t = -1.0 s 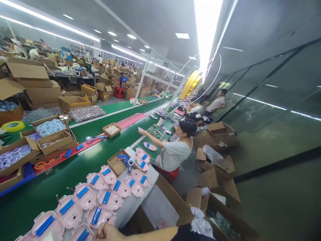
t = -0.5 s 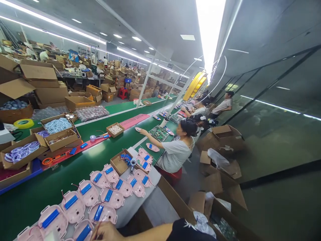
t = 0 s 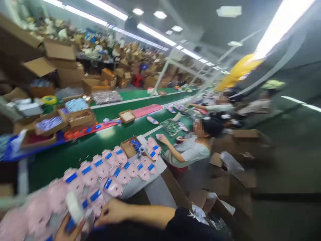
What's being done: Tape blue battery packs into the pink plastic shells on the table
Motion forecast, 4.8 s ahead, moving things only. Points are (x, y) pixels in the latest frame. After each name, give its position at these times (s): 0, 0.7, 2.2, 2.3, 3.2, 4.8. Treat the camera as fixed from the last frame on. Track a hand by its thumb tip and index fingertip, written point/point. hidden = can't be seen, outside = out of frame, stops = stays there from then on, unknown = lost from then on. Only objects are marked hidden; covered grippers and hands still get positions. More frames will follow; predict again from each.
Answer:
white tape roll: (74, 206) (75, 212) hidden (85, 196) (91, 207) outside
blue battery pack: hidden (106, 224) (111, 196) (114, 185) (102, 187) (53, 186)
left hand: (87, 211)/(81, 204) (85, 225)/(78, 209) unknown
right hand: (94, 231)/(104, 224) (104, 221)/(101, 226) (111, 194)/(111, 189) (108, 194)/(109, 189) (101, 191)/(100, 188) (49, 191)/(54, 180)

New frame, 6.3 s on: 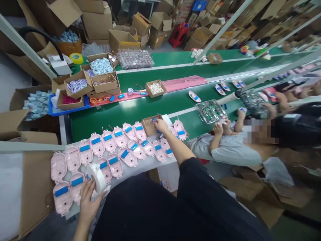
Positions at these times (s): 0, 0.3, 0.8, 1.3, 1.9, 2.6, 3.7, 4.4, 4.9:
white tape roll: (97, 178) (111, 183) (112, 172) (101, 172) (97, 178) (97, 181) outside (32, 236) (49, 199)
blue battery pack: hidden hidden (158, 120) (127, 158) (114, 164) (113, 167) (63, 163) (75, 157) (72, 155)
left hand: (101, 187)/(97, 180) (113, 191)/(110, 182) (117, 185)/(112, 176) (107, 185)/(103, 176) (97, 191)/(100, 180) (95, 196)/(101, 182) outside/(41, 240) (46, 236)/(35, 233) (58, 209)/(50, 202)
right hand: (157, 122)/(156, 123) (156, 121)/(156, 120) (155, 122)/(153, 117) (127, 151)/(123, 145) (114, 168)/(109, 158) (111, 171)/(112, 160) (63, 166)/(65, 159) (77, 159)/(77, 157) (68, 209)/(69, 198)

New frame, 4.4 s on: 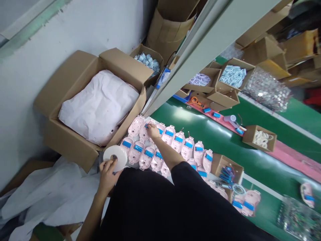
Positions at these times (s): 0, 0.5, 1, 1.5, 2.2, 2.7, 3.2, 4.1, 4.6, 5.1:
white tape roll: (115, 159) (144, 152) (188, 150) (182, 170) (181, 165) (183, 164) (181, 168) (194, 185) (168, 177) (113, 165)
blue battery pack: hidden hidden hidden hidden (260, 177) (278, 237) outside outside (257, 177) (138, 122)
left hand: (121, 167)/(118, 159) (143, 163)/(144, 155) (194, 170)/(185, 148) (191, 186)/(178, 172) (185, 180)/(178, 165) (180, 180)/(182, 170) (179, 183)/(181, 173) (184, 192)/(197, 191) (159, 185)/(170, 179) (117, 174)/(117, 165)
right hand: (147, 128)/(146, 126) (153, 173)/(148, 161) (185, 190)/(182, 187) unknown

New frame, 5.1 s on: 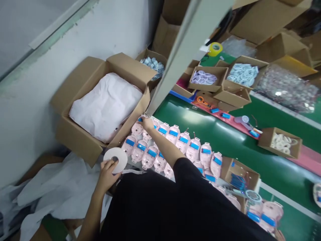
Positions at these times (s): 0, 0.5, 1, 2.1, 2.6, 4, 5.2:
white tape roll: (115, 161) (113, 157) (119, 153) (173, 168) (181, 170) (185, 168) (165, 160)
small handheld fan: (252, 195) (252, 195) (252, 195) hidden (254, 191) (259, 195) (259, 195)
pink plastic shell with battery: (186, 169) (186, 169) (186, 169) (186, 169) (186, 169) (195, 169) hidden
left hand: (119, 170)/(119, 161) (117, 165)/(117, 157) (122, 164)/(122, 155) (176, 182)/(173, 171) (183, 186)/(181, 173) (188, 185)/(185, 171) (170, 174)/(165, 163)

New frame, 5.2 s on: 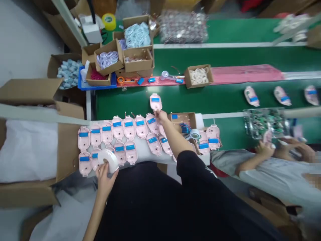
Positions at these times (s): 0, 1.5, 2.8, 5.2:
white tape roll: (108, 161) (103, 188) (215, 137) (216, 140)
left hand: (116, 169)/(110, 162) (109, 198)/(107, 186) (155, 151)/(154, 153) (139, 136)/(140, 137)

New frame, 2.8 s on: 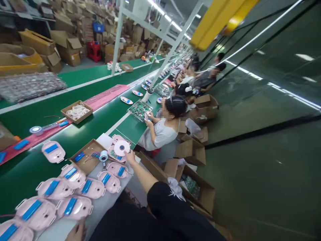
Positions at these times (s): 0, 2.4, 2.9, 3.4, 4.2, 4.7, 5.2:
pink plastic shell with battery: (54, 188) (54, 188) (54, 188) (54, 188) outside (4, 184) (4, 184)
pink plastic shell with battery: (73, 175) (73, 175) (73, 175) (73, 175) (34, 180) (27, 171) (27, 171)
pink plastic shell with battery: (36, 212) (36, 212) (36, 212) (36, 212) (36, 212) (36, 212) (34, 220)
left hand: (84, 216)/(85, 221) (46, 228)/(51, 224) (51, 214)/(54, 216) (57, 213)/(56, 216) (2, 208)/outside outside outside
right hand: (126, 152)/(129, 151) (75, 194)/(76, 200) (73, 190)/(73, 196) (69, 196)/(67, 202) (34, 189)/(36, 198) (32, 200)/(37, 204) (33, 224)/(38, 227)

